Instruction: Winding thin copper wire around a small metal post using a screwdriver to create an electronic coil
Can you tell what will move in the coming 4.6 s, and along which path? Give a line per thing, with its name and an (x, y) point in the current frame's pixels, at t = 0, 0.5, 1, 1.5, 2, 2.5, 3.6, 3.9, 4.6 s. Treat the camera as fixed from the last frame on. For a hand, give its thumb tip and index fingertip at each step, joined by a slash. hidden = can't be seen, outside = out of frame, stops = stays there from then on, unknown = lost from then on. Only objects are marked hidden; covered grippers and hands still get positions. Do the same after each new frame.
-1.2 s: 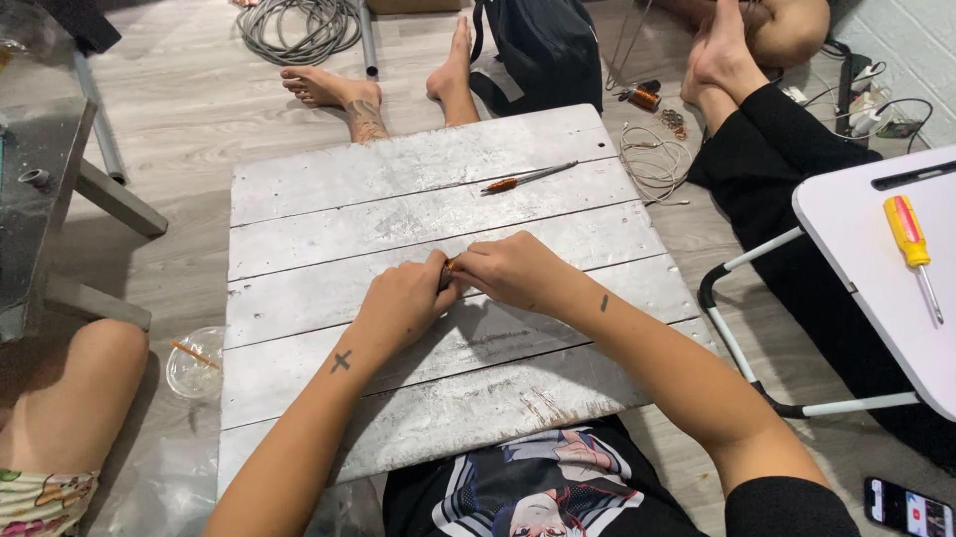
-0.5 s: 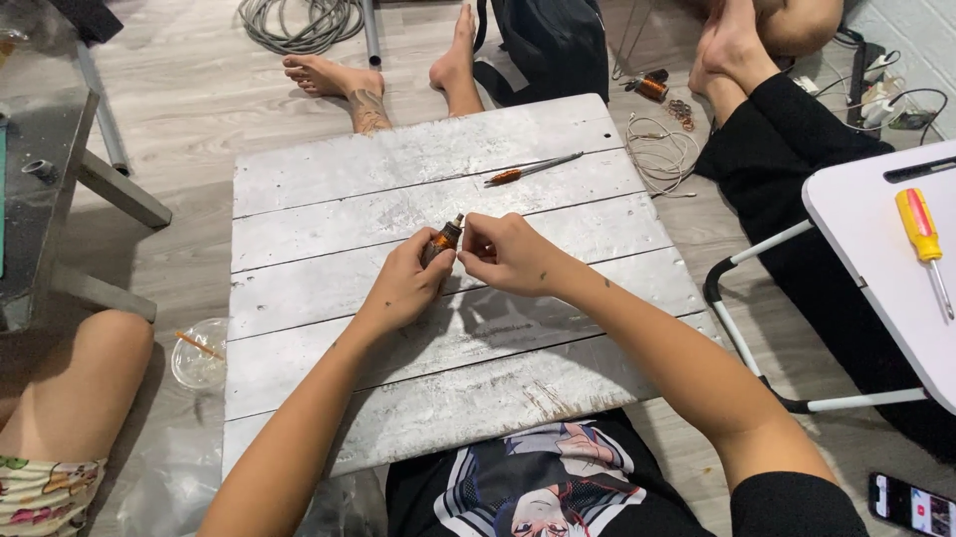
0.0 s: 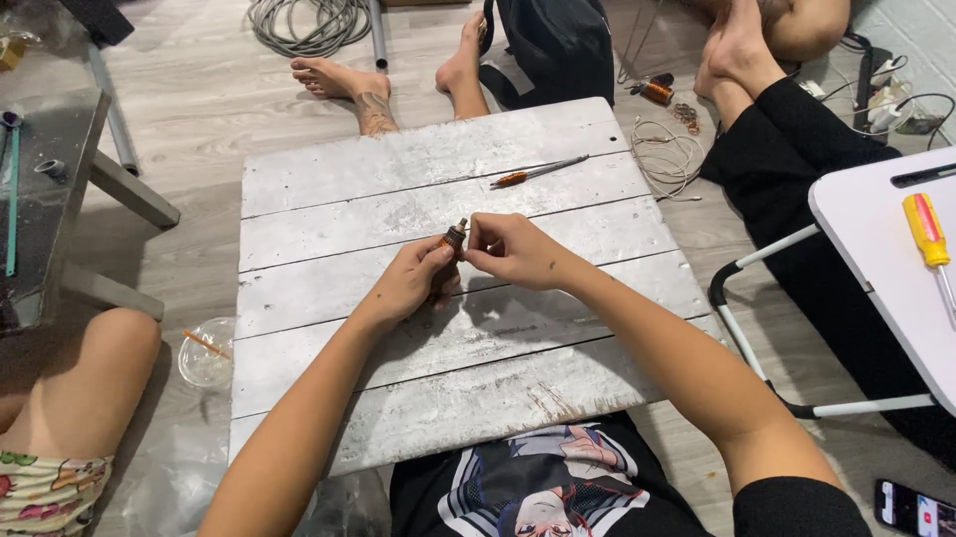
dark motor rotor with copper winding: (451, 245) (459, 282) (446, 277) (428, 248) (456, 300) (437, 265) (459, 298) (458, 297) (427, 247)
thin metal rod with copper coil: (536, 172) (536, 172) (536, 172) (536, 172) (536, 172) (536, 172) (536, 172) (542, 181) (549, 187)
left hand: (453, 243)/(459, 267) (472, 277)/(456, 308) (472, 278)/(461, 304) (453, 261)/(440, 278) (469, 317)/(445, 331) (452, 278)/(439, 299) (470, 308)/(446, 330) (474, 308)/(443, 330) (445, 250)/(433, 279)

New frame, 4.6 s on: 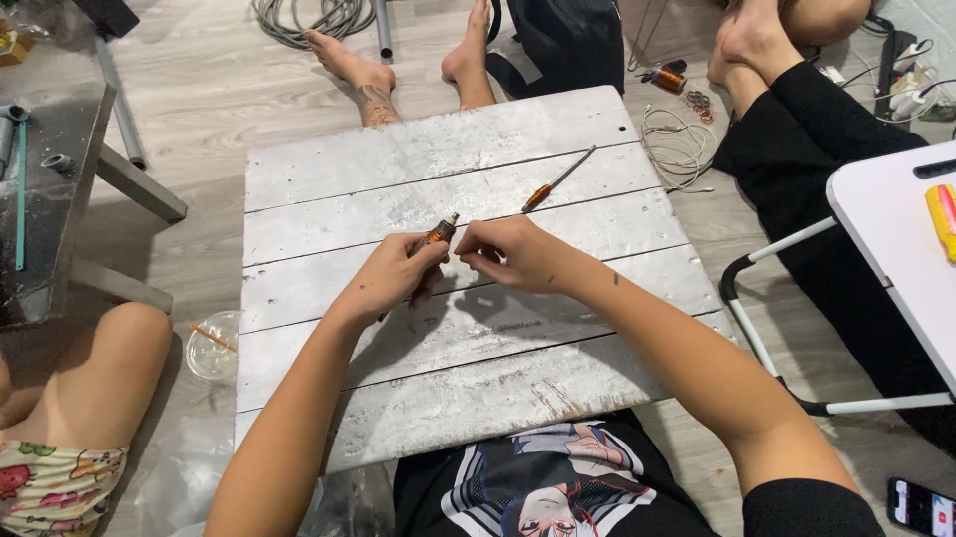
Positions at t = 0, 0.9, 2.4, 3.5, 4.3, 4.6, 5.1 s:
dark motor rotor with copper winding: (433, 242) (454, 293) (450, 304) (423, 247) (326, 212) (260, 200) (161, 204)
thin metal rod with copper coil: (557, 180) (555, 186) (526, 210) (533, 215) (584, 200) (605, 198) (605, 198)
left hand: (451, 244)/(439, 274) (472, 300)/(446, 323) (457, 329)/(432, 336) (441, 235)/(447, 248) (322, 178)/(336, 190) (236, 167)/(257, 176) (115, 183)/(147, 181)
right hand: (466, 257)/(467, 258) (467, 261)/(466, 261) (455, 273)/(460, 270) (463, 252)/(460, 248) (495, 208)/(492, 208) (508, 199)/(506, 197) (524, 193)/(517, 189)

